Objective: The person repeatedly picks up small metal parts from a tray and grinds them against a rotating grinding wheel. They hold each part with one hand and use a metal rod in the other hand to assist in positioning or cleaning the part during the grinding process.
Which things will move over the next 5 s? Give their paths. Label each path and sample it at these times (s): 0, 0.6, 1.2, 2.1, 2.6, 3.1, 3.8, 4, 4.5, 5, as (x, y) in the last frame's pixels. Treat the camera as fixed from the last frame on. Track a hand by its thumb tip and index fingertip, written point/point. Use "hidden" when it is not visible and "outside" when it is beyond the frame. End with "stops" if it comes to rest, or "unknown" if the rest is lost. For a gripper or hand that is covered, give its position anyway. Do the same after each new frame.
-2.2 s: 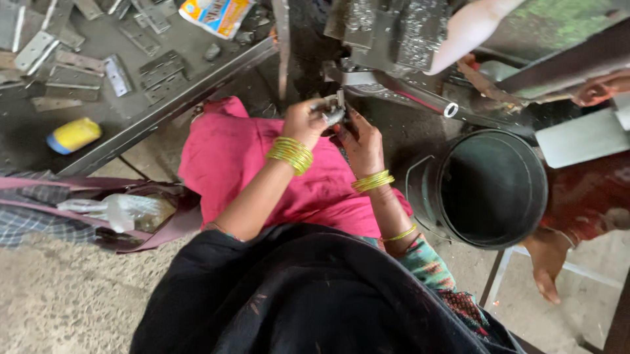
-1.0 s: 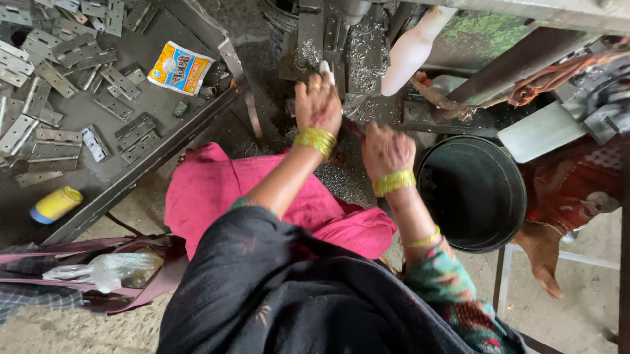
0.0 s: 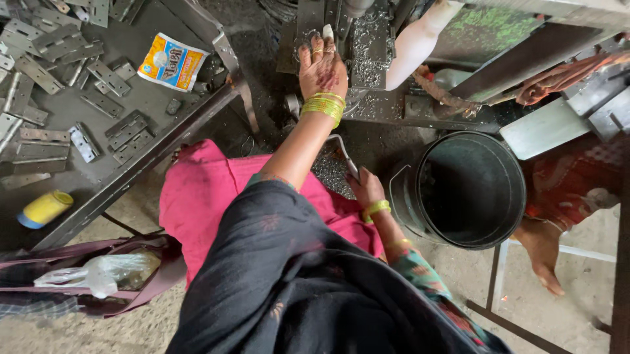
bent metal lever handle: (350, 165) (353, 163) (355, 152) (350, 163) (350, 158) (353, 155) (354, 134) (349, 132) (351, 162) (352, 161)
left hand: (322, 64)/(315, 45) (324, 65)/(329, 44) (322, 68)/(324, 47) (325, 56)/(324, 41) (321, 61)/(326, 41) (325, 54)/(326, 37) (336, 71)/(335, 62) (326, 81)/(328, 62) (328, 67)/(326, 48) (325, 66)/(324, 54)
right hand: (345, 174)/(358, 177) (349, 176)/(363, 177) (351, 165)/(366, 165) (347, 172)/(360, 175) (349, 170)/(362, 174) (354, 163)/(368, 157) (363, 135)/(370, 127) (361, 137)/(368, 127) (348, 174)/(359, 172) (349, 172)/(361, 174)

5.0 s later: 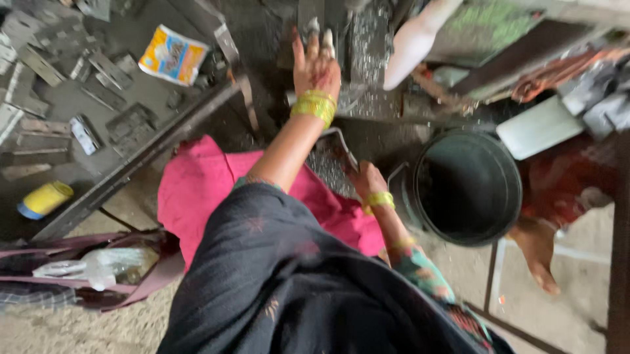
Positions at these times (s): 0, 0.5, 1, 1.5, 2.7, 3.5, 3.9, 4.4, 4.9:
bent metal lever handle: (350, 158) (350, 153) (351, 158) (350, 159) (357, 135) (350, 131) (352, 142) (353, 146) (353, 153)
left hand: (325, 63)/(324, 52) (326, 65)/(327, 43) (330, 64)/(329, 47) (330, 56)/(325, 42) (151, 116)/(131, 103) (335, 69)/(334, 51) (306, 49)/(300, 36) (326, 48)/(322, 25) (325, 53)/(330, 29)
right hand: (348, 170)/(360, 172) (347, 164)/(360, 167) (345, 169)/(359, 174) (348, 170)/(361, 173) (368, 124)/(375, 123) (366, 138)/(370, 131) (355, 155)/(367, 147) (352, 164)/(367, 165) (349, 164)/(363, 168)

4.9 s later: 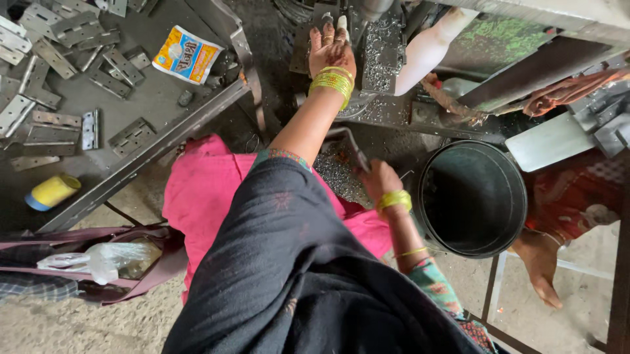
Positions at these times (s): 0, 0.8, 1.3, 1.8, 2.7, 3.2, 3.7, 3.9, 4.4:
bent metal lever handle: (359, 158) (358, 156) (361, 133) (355, 130) (358, 154) (358, 158) (355, 165) stops
left hand: (337, 58)/(343, 35) (340, 52)/(341, 30) (351, 80)/(356, 63) (334, 86)/(336, 69) (336, 64)/(336, 40) (333, 54)/(328, 31) (341, 62)/(340, 40) (336, 66)/(337, 51) (341, 47)/(340, 22)
right hand: (355, 170)/(368, 174) (358, 167)/(372, 161) (373, 134)/(381, 119) (366, 135)/(374, 127) (357, 168)/(368, 171) (355, 172)/(367, 174) (353, 176)/(364, 180) stops

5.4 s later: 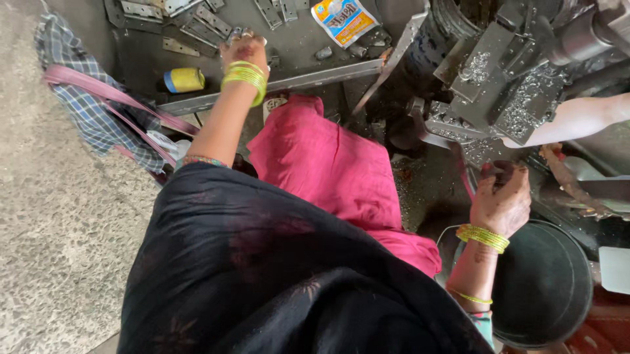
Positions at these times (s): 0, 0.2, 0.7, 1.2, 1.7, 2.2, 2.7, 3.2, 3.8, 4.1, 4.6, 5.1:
bent metal lever handle: (465, 175) (464, 175) (462, 169) (454, 166) (422, 193) (423, 192) (421, 191) (471, 164) (462, 163) (444, 172) (436, 182) (433, 186)
dark steel hinge: (266, 58) (268, 57) (384, 75) hidden hidden hidden hidden hidden hidden hidden hidden hidden
left hand: (263, 52)/(261, 44) (263, 59)/(257, 38) (364, 63)/(377, 49) (461, 109)/(464, 99) (476, 90)/(481, 68) (480, 80)/(482, 66) (494, 67)/(504, 46) (457, 120)/(471, 110) (462, 103)/(472, 83) (480, 85)/(488, 61) (490, 81)/(497, 57) (474, 88)/(484, 73)
right hand: (489, 177)/(503, 168) (484, 178)/(495, 170) (478, 176)/(485, 170) (465, 179)/(479, 173) (417, 197)/(425, 205) (415, 196)/(425, 202) (414, 200)/(423, 208) (498, 156)/(527, 148) (476, 170)/(492, 161) (449, 188)/(462, 188) (431, 196)/(439, 207) (427, 197)/(436, 208)

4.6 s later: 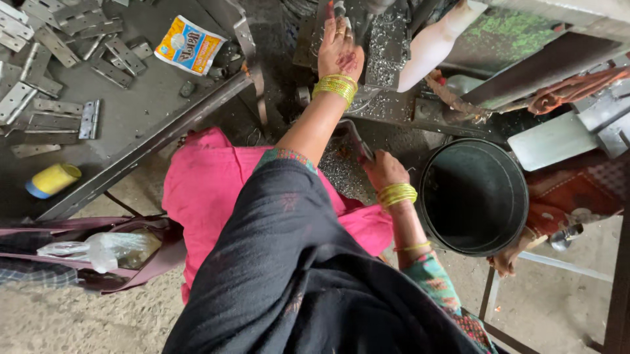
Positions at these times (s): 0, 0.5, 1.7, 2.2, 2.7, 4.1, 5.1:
bent metal lever handle: (361, 148) (360, 154) (374, 130) (364, 107) (384, 112) (357, 162) (357, 162)
grey steel hinge: hidden hidden hidden (161, 93) (259, 109) hidden hidden
left hand: (351, 45)/(346, 23) (342, 56)/(345, 40) (169, 61)/(160, 52) (156, 93)/(159, 88) (241, 111)/(234, 100) (337, 53)/(332, 48) (349, 34)/(348, 14)
right hand: (361, 164)/(374, 169) (358, 166)/(372, 172) (389, 114)/(403, 106) (375, 91)/(377, 86) (267, 136)/(270, 105) (354, 174)/(362, 175) (352, 171)/(363, 177)

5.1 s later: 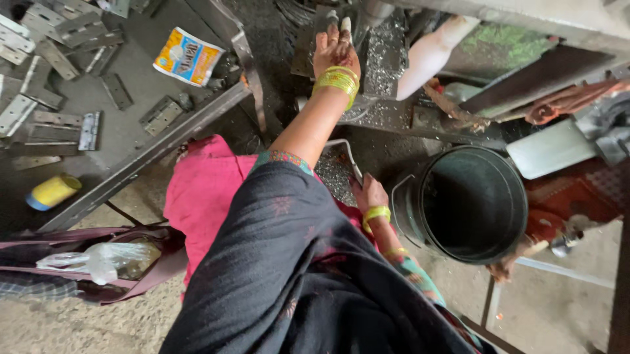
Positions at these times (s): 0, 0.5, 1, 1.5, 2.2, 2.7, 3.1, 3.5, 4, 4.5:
bent metal lever handle: (355, 169) (366, 135) (365, 136) (360, 139) (357, 168) (359, 161) (359, 161) (358, 170) (359, 163) (361, 162)
left hand: (347, 44)/(345, 24) (342, 111)/(347, 96) (346, 88)/(349, 70) (344, 72)/(343, 55) (344, 58)/(342, 35) (337, 68)/(337, 46) (349, 61)/(353, 37) (341, 72)/(345, 50) (337, 64)/(346, 42) (336, 61)/(332, 39)
right hand: (351, 178)/(362, 184) (386, 120)/(409, 99) (379, 125)/(389, 116) (369, 149)/(381, 139) (354, 179)/(365, 180) (357, 175)/(369, 177) (359, 174)/(372, 178) (354, 180)/(366, 184) (357, 175)/(369, 178) (360, 177)/(371, 177)

